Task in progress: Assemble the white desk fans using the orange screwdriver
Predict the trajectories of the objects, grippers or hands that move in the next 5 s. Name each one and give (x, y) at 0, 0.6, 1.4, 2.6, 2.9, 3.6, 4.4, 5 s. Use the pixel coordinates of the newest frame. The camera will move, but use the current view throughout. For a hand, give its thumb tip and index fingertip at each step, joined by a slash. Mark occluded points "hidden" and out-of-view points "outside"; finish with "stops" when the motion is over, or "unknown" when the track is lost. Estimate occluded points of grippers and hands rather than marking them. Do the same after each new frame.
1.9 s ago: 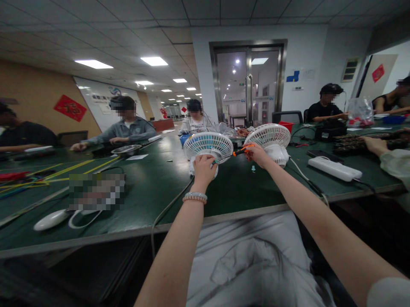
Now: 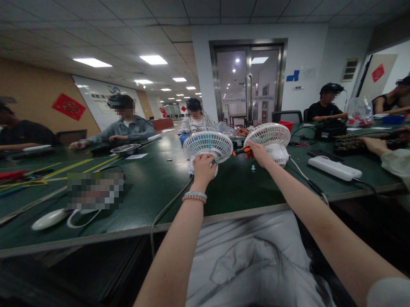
orange and black screwdriver: (241, 152) (241, 152) (247, 169) hidden hidden hidden (264, 169) (264, 169)
right hand: (248, 140)/(245, 150) (246, 141)/(244, 148) (242, 170)/(245, 173) (255, 166)/(255, 160) (256, 168)/(255, 161) (252, 162)/(253, 157) (238, 161)/(238, 161) (227, 154)/(229, 156)

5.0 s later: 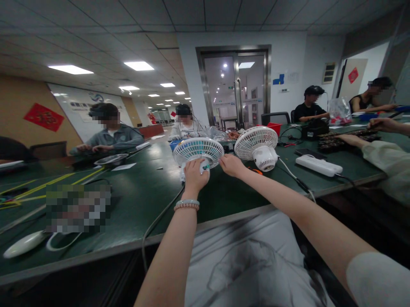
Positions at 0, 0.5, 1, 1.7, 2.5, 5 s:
left hand: (205, 170)/(205, 160) (184, 168)/(179, 169) unknown
right hand: (219, 160)/(222, 162) (209, 155)/(214, 162) (204, 164)/(211, 165) (203, 168)/(209, 170) (210, 172)/(211, 171) (211, 177)/(209, 171)

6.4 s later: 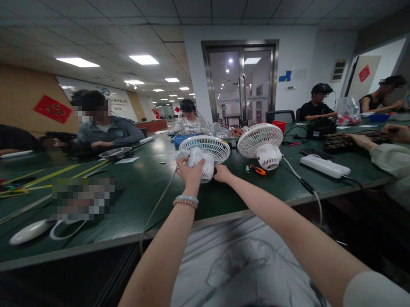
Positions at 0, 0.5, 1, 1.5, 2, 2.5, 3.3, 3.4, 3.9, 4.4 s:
white desk fan with blue blades: (203, 155) (202, 152) (204, 155) (194, 154) (190, 154) stops
right hand: (214, 177)/(212, 171) (214, 175)/(211, 166) (214, 179)/(211, 171) (216, 177)/(211, 176) (216, 162)/(215, 162) (218, 163)/(217, 160) (219, 162)/(219, 159) (219, 162)/(220, 160) (211, 174)/(216, 169) (208, 172)/(208, 172)

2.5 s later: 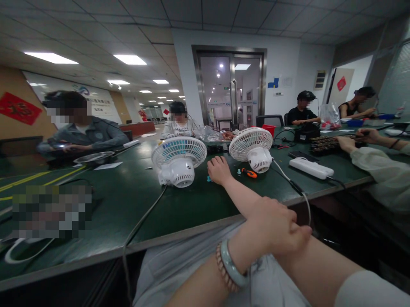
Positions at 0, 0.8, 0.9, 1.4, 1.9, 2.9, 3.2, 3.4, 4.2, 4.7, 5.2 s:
orange and black screwdriver: (249, 173) (249, 173) (249, 173) (249, 173) (249, 173) (249, 173) (253, 172) (253, 172) (236, 179) stops
left hand: (314, 235)/(295, 231) (338, 258)/(324, 256) (342, 262)/(328, 259) (346, 273)/(325, 260) (336, 265)/(318, 261) (257, 170)/(255, 170) (252, 174)/(250, 167) (255, 176)/(252, 171) (236, 171)/(237, 177) (229, 170)/(233, 170) (230, 173)/(234, 172)
right hand: (210, 168)/(209, 165) (211, 167)/(211, 164) (211, 167)/(212, 165) (202, 180)/(208, 175) (200, 178)/(200, 177) (251, 149)/(249, 148) (252, 152)/(257, 147) (249, 158)/(260, 145) (246, 165)/(255, 147) (244, 163)/(255, 148) (250, 154)/(257, 148)

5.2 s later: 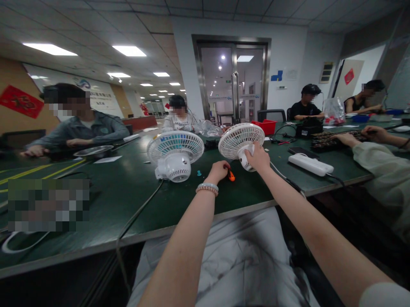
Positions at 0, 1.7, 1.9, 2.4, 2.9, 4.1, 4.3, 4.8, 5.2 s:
left hand: (226, 169)/(230, 168) (235, 162)/(236, 160) (236, 163)/(237, 160) (234, 162)/(235, 159) (233, 163)/(235, 160) (236, 162)/(238, 158) stops
right hand: (247, 150)/(254, 144) (249, 147)/(252, 146) (274, 191)/(262, 169) unknown

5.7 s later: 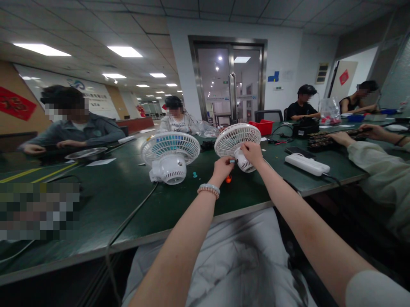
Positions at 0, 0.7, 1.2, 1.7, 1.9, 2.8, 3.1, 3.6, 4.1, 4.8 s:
left hand: (232, 164)/(234, 160) (234, 162)/(235, 159) (235, 162)/(236, 159) (235, 162)/(236, 160) (235, 162)/(237, 160) (236, 164)/(237, 158) (222, 167)/(228, 162) (223, 174)/(228, 171) (224, 176)/(228, 173) (225, 179)/(228, 173)
right hand: (242, 145)/(243, 151) (242, 144)/(243, 151) (242, 144)/(242, 151) (242, 145)/(242, 151) (241, 147)/(241, 152) (240, 157)/(237, 157) (237, 162)/(236, 160) stops

